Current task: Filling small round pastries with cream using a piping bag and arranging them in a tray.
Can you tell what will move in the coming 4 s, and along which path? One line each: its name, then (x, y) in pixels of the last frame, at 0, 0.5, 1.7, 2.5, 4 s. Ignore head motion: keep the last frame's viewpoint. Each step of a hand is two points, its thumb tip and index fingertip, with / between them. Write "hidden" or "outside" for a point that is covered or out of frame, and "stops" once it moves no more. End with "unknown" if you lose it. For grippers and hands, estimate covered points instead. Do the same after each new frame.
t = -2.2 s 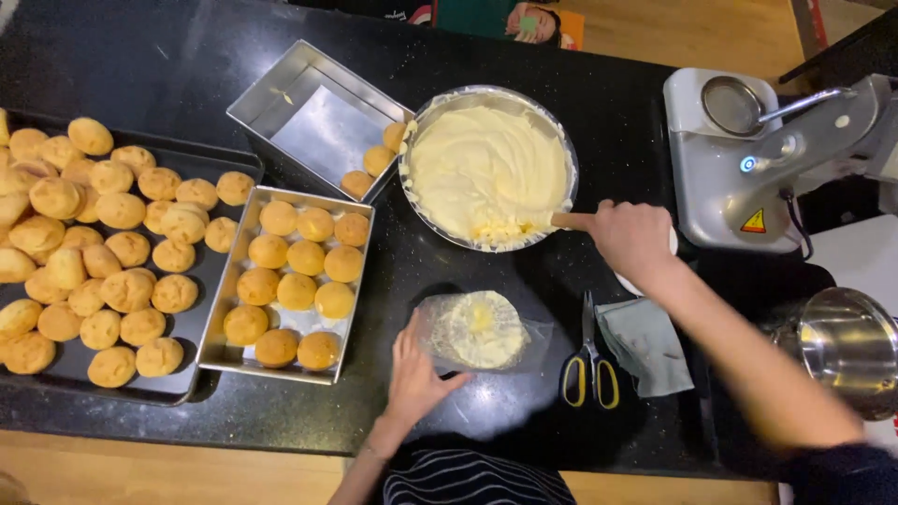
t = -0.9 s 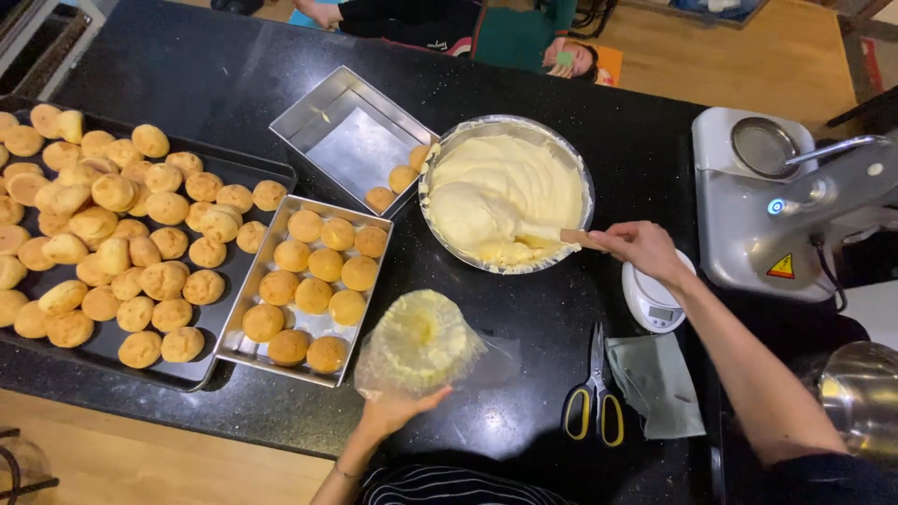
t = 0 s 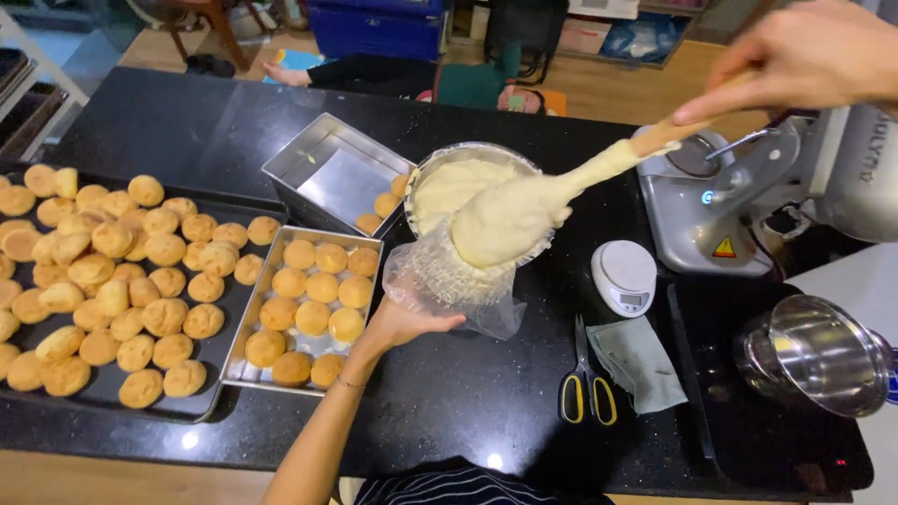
wooden-handled spatula: (617, 157) (483, 213) (556, 218) (532, 237) (620, 116)
clear plastic piping bag: (452, 278) (459, 266) (377, 382) (397, 337) (444, 275)
clear plastic cup: (442, 288) (447, 283) (369, 389) (390, 350) (432, 303)
left hand: (463, 318)/(437, 248) (483, 304)/(432, 246) (423, 378)/(363, 342) (431, 374)/(387, 344) (468, 328)/(436, 274)
right hand: (683, 125)/(721, 118) (514, 193)/(554, 193) (569, 207)/(606, 202) (572, 235)/(589, 255) (706, 109)/(725, 149)

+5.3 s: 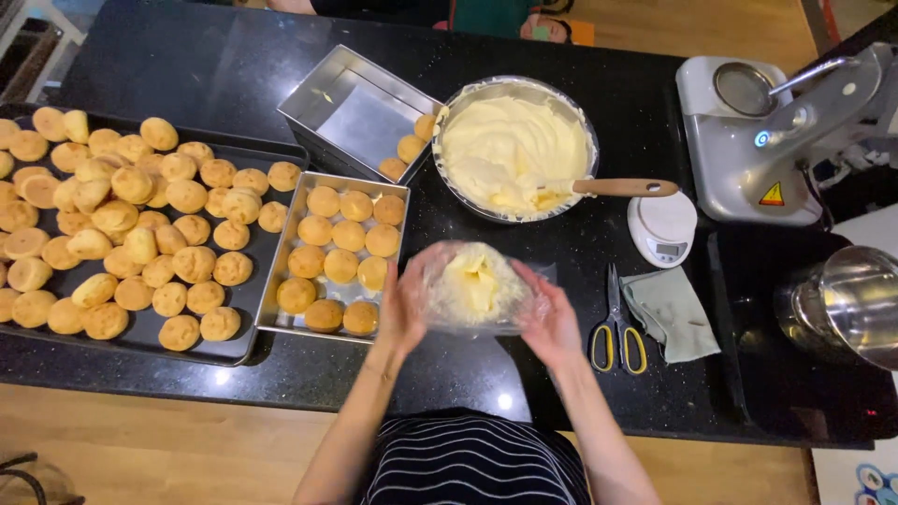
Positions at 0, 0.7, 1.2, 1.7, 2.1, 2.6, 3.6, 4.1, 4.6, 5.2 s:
clear plastic piping bag: (474, 288) (447, 80) outside (583, 24) (560, 65) (607, 98) (632, 256) (702, 271) (687, 275) (640, 222)
small round pastry: (296, 295) (296, 295) (296, 295) (296, 295) (296, 295) (296, 295) (296, 295) (296, 295) (296, 295) (308, 312)
small round pastry: (324, 316) (324, 316) (324, 316) (324, 316) (324, 316) (324, 316) (324, 316) (330, 315) (340, 295) (340, 295)
left hand: (392, 251)/(441, 237) outside outside outside outside (628, 82)/(609, 93) (324, 333)/(320, 315) (329, 308)/(311, 308) (325, 301)/(320, 303) (314, 289)/(296, 302)
right hand: (534, 278)/(512, 256) outside outside outside outside (592, 78)/(589, 78) (707, 259)/(688, 258) (748, 305)/(740, 283) (728, 304)/(726, 290) (687, 243)/(682, 221)

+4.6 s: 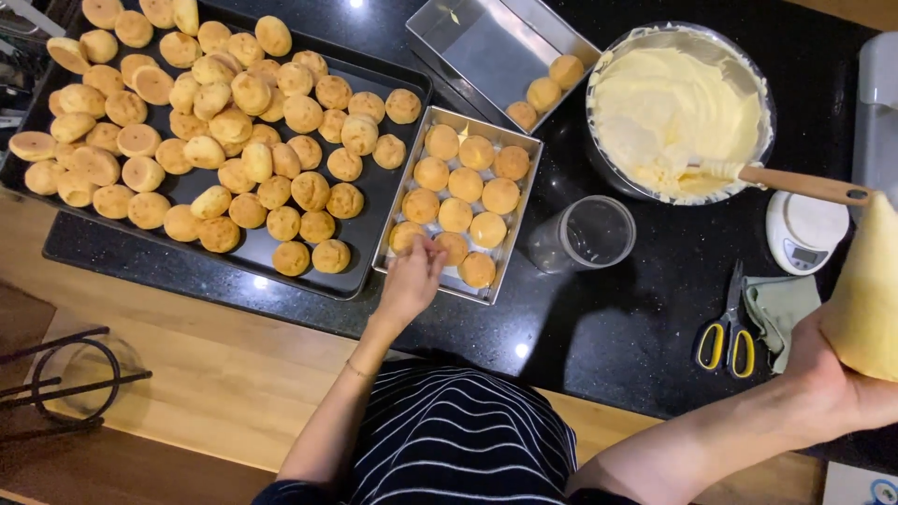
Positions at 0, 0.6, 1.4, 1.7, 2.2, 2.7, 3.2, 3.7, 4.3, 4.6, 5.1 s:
clear plastic piping bag: (867, 302) (837, 236) (835, 231) (833, 241) (822, 271) (690, 251) (652, 220) (700, 267) (717, 298) (721, 305) (728, 316)
small round pastry: (407, 237) (418, 259) (417, 257) (417, 257) (417, 257) (417, 257) (412, 249) (408, 247) (402, 244) stops
small round pastry: (477, 269) (477, 269) (477, 269) (477, 269) (477, 269) (477, 269) (477, 269) (477, 269) (477, 269) (481, 271) (451, 271)
left hand: (440, 252)/(432, 253) (429, 238)/(407, 247) (435, 222)/(419, 222) (412, 204)/(420, 193) (404, 204)/(413, 179) (363, 181)/(352, 163) (422, 269)/(425, 241) (445, 268)/(464, 244) (450, 261)/(466, 251) (482, 284)/(498, 276) (457, 253)/(483, 249)
right hand: outside outside/(894, 245) outside/(892, 235) outside/(897, 237) (878, 311)/(863, 280) (794, 272)/(774, 255) (703, 242)/(693, 229) (753, 310)/(747, 296) (775, 342)/(767, 333) (781, 350)/(774, 340) (785, 360)/(776, 352)

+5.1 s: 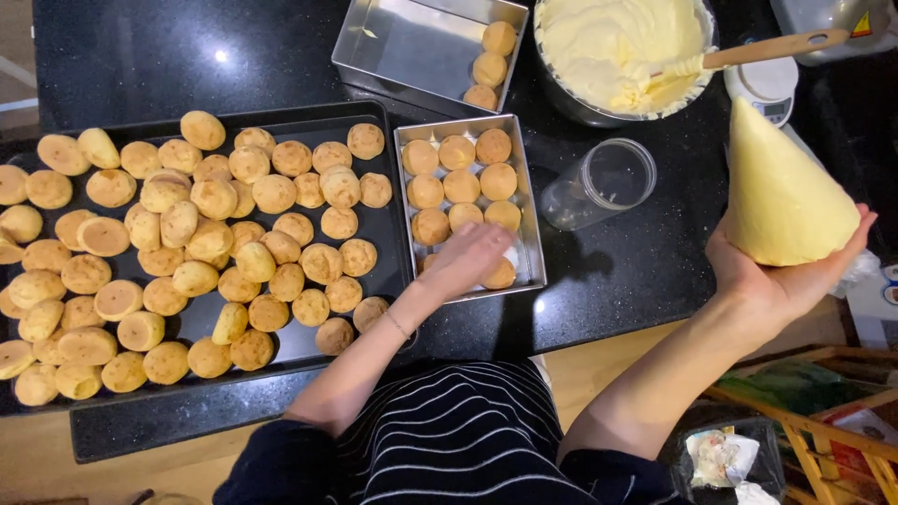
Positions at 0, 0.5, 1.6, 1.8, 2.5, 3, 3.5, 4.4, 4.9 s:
clear plastic piping bag: (786, 196) (762, 197) (787, 226) (781, 232) (750, 176) (766, 179) (772, 189) (762, 193) (757, 190)
small round pastry: (502, 216) (508, 217) (509, 233) stops
left hand: (491, 255)/(513, 240) (505, 234)/(526, 216) (467, 216)/(464, 199) (475, 229)/(469, 216) (513, 207)/(498, 185) (531, 212)/(510, 190) (486, 247)/(483, 237) (515, 213)/(495, 203) (518, 207)/(503, 203)
right hand: (864, 211)/(844, 207) (853, 207)/(823, 205) (864, 250)/(834, 238) (858, 254)/(829, 243) (831, 177)/(795, 168) (849, 180)/(815, 174) (854, 196)/(817, 188) (852, 199)/(833, 201) (845, 194)/(824, 203)

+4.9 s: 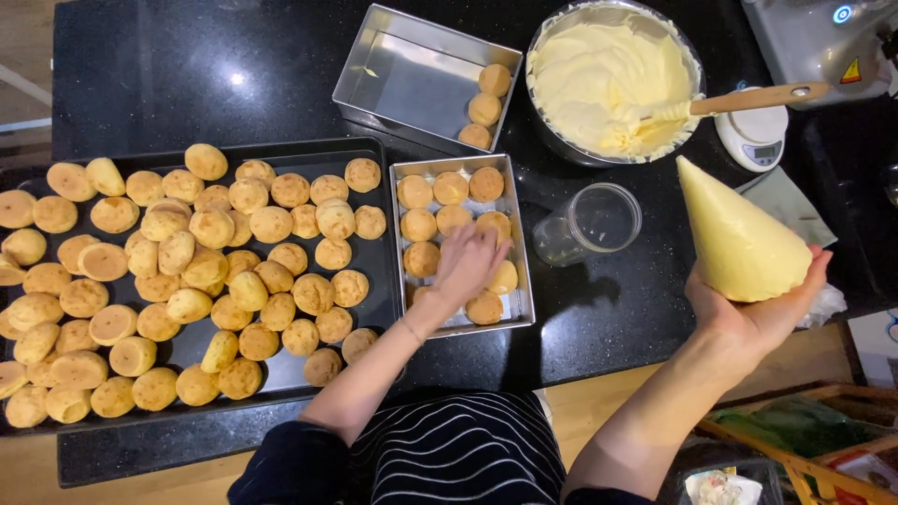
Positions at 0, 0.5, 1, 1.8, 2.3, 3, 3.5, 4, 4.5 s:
left hand: (509, 243)/(495, 238) (519, 237)/(499, 238) (428, 178)/(425, 179) (417, 259)/(417, 241) (431, 221)/(415, 218) (466, 233)/(479, 221) (456, 210)/(468, 202) (418, 228)/(417, 221) (439, 224)/(419, 226)
right hand: (826, 248)/(806, 255) (827, 250)/(810, 255) (819, 246)/(799, 250) (807, 243)/(788, 248) (819, 248)/(796, 252) (821, 245)/(800, 249) (829, 256)/(821, 258) stops

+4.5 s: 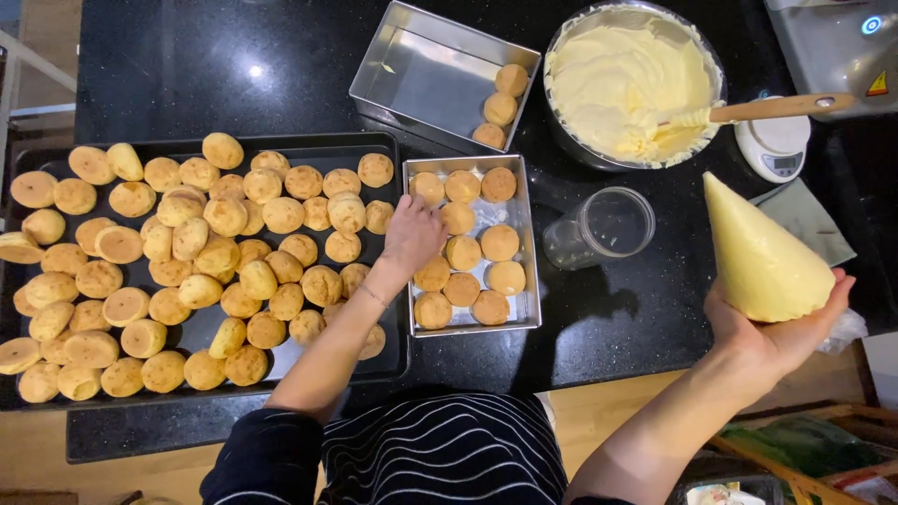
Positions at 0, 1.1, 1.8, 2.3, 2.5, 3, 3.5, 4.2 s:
clear plastic piping bag: (765, 258) (771, 258) (771, 262) (785, 271) (777, 264) (783, 261) (788, 265) (798, 284)
small round pastry: (427, 187) (427, 187) (427, 187) (427, 187) (427, 187) (427, 187) (430, 188) (442, 136)
left hand: (451, 223)/(431, 224) (472, 200)/(485, 190) (468, 194)/(495, 180) (480, 184)/(510, 171) (500, 201)/(515, 176) (523, 202)/(497, 160) (429, 193)/(430, 173) (454, 154)/(433, 124)
right hand: (848, 276)/(840, 273) (853, 276)/(845, 276) (856, 277)/(847, 279) (872, 288)/(858, 291) (864, 282)/(854, 281) (866, 276)/(852, 279) (869, 282)/(855, 280) (889, 300)/(876, 307)

